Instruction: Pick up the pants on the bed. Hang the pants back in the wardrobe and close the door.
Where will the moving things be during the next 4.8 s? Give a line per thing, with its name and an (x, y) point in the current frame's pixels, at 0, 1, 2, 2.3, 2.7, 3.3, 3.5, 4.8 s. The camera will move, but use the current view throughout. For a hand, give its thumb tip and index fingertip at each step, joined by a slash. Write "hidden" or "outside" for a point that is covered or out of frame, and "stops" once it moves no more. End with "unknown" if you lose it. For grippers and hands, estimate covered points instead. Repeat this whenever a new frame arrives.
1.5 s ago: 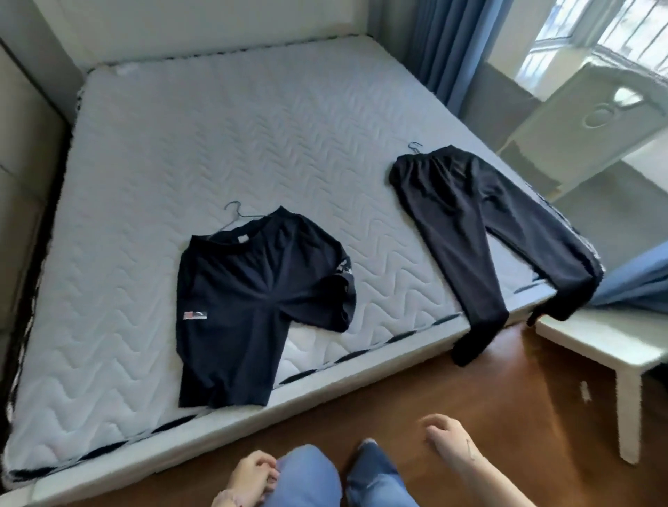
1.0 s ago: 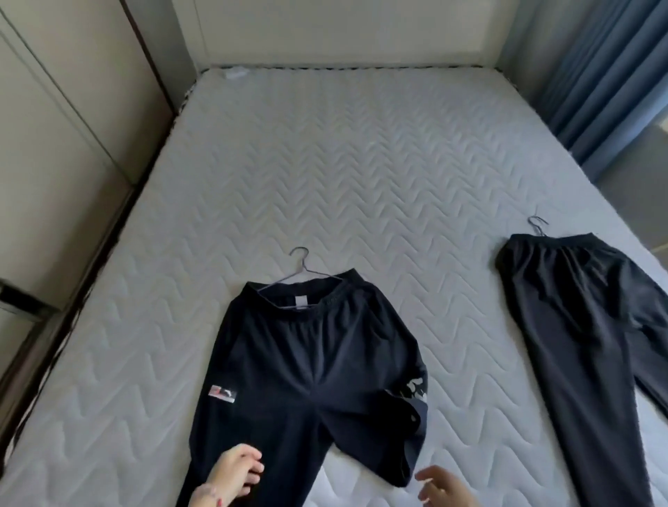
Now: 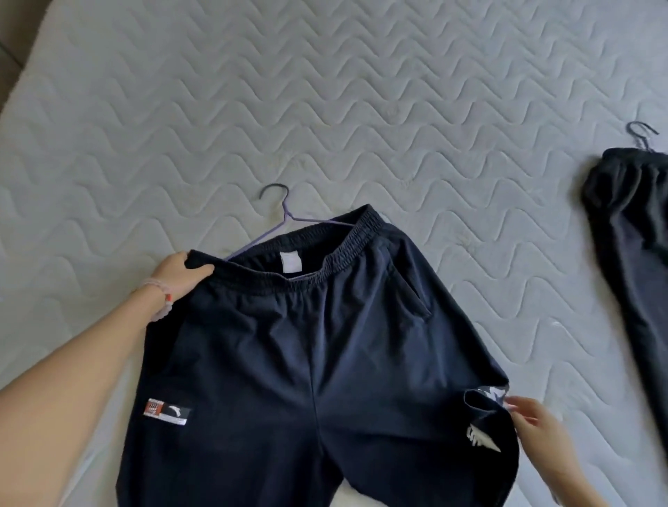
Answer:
navy shorts on a purple hanger: (313, 382) outside outside (640, 300) (544, 307) (539, 326) (540, 323) hidden
black long pants on a purple hanger: (637, 261) (637, 261) (637, 261) (637, 261) (637, 261) (594, 299) (605, 295) hidden
right hand: (505, 417)/(499, 407) outside outside outside outside (656, 169)/(650, 160) outside unknown

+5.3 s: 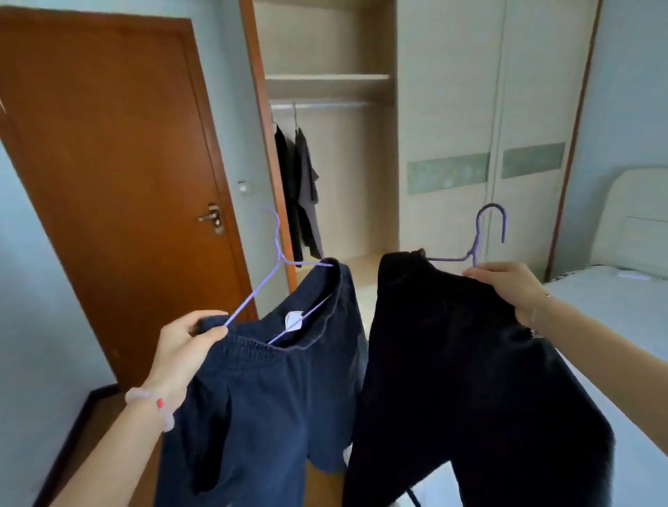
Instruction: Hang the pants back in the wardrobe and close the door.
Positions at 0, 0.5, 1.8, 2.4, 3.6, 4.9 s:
navy shorts on a purple hanger: (269, 402) (238, 300) (308, 226) (332, 203) (326, 155) (329, 153)
black long pants on a purple hanger: (470, 392) (365, 294) (354, 250) (369, 217) (351, 160) (350, 155)
left hand: (227, 327)/(232, 313) (212, 267)/(213, 261) (310, 215)/(312, 213) (335, 194)/(336, 192) (325, 132)/(323, 134) (328, 132)/(328, 131)
right hand: (462, 275)/(458, 277) (350, 227)/(351, 230) (362, 218)/(356, 213) (373, 192)/(368, 190) (343, 140)/(343, 139) (339, 125)/(340, 125)

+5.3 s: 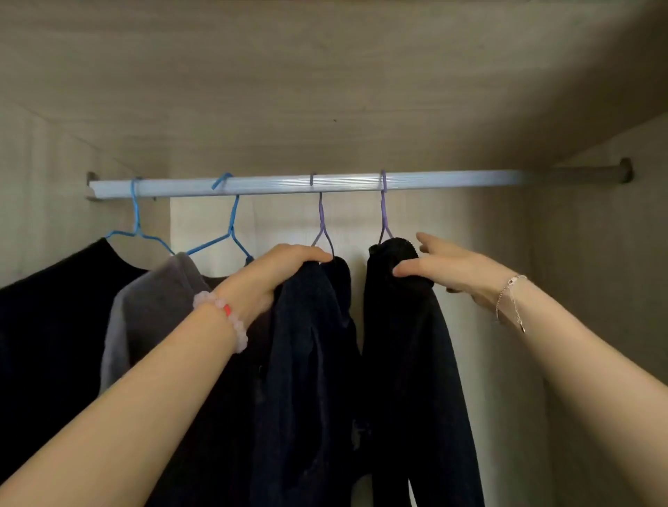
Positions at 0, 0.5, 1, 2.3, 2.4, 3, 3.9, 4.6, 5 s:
navy shorts on a purple hanger: (308, 382) (307, 397) (291, 386) (333, 362) (335, 366) outside hidden hidden outside
black long pants on a purple hanger: (417, 387) (435, 390) (419, 383) (427, 386) (427, 386) (427, 386) (427, 386) (356, 468) (273, 491)
gray T-shirt on a blue hanger: (151, 324) (151, 324) (151, 324) (207, 372) (207, 378) (212, 424) (148, 403) stops
left hand: (333, 256)/(328, 267) (297, 289)/(312, 281) (304, 282)/(310, 278) (186, 290)/(205, 267) (169, 290)/(180, 256) (152, 337)/(156, 317) unknown
right hand: (391, 266)/(408, 241) (439, 275)/(444, 290) (435, 284)/(435, 290) (327, 244)/(329, 235) (327, 241)/(329, 235) outside/(335, 482) unknown

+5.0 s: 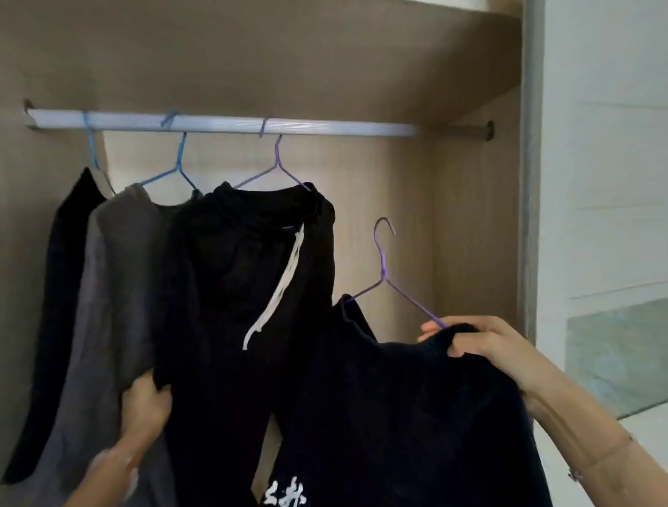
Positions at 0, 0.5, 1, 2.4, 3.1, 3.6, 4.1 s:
navy shorts on a purple hanger: (412, 434) (380, 335) (383, 282) (378, 283) (418, 275) (435, 279) (419, 279)
black long pants on a purple hanger: (240, 345) (261, 326) (285, 296) (296, 279) (299, 252) (301, 260) (303, 265)
left hand: (163, 392)/(160, 378) (206, 342)/(206, 331) (237, 228)/(236, 216) (283, 213)/(291, 192) (293, 212)/(303, 191) (288, 213)/(291, 190) (290, 215)/(291, 192)
right hand: (448, 366)/(421, 346) (385, 240)/(369, 238) (376, 185)/(370, 183) (399, 205)/(391, 200) (443, 207)/(436, 198) (439, 203)/(440, 196) (428, 203)/(430, 195)

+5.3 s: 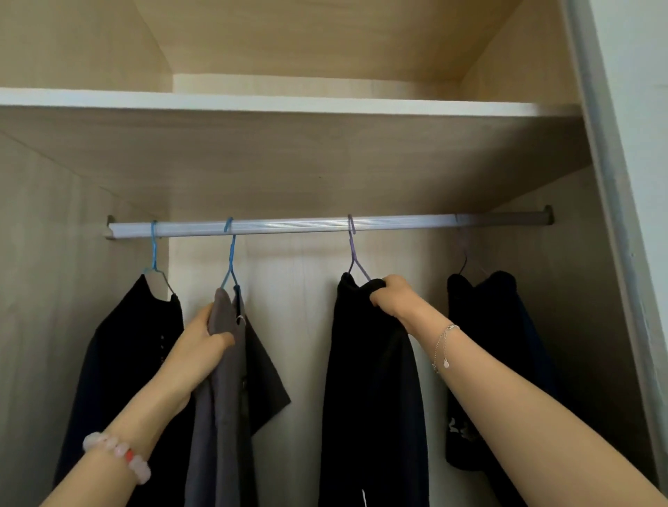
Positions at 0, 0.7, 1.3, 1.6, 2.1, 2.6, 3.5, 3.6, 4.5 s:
black long pants on a purple hanger: (374, 402) (400, 398) (396, 392) (402, 393) (401, 393) (405, 391) (413, 461) stops
gray T-shirt on a blue hanger: (230, 402) (240, 399) (285, 392) (292, 393) (287, 392) (279, 391) (278, 446) stops
white sliding wardrobe door: (637, 199) (637, 199) (637, 199) (637, 199) (637, 199) (637, 199) (637, 199) (637, 199) outside
left hand: (233, 337)/(235, 304) (233, 331)/(237, 287) (272, 337)/(274, 289) (271, 338)/(274, 291) (270, 339)/(270, 291) (266, 336)/(265, 283) outside outside outside
right hand: (373, 295)/(374, 298) (391, 295)/(386, 295) (397, 300)/(392, 295) (398, 303)/(392, 298) (401, 307)/(394, 301) (405, 309)/(397, 302) outside outside outside

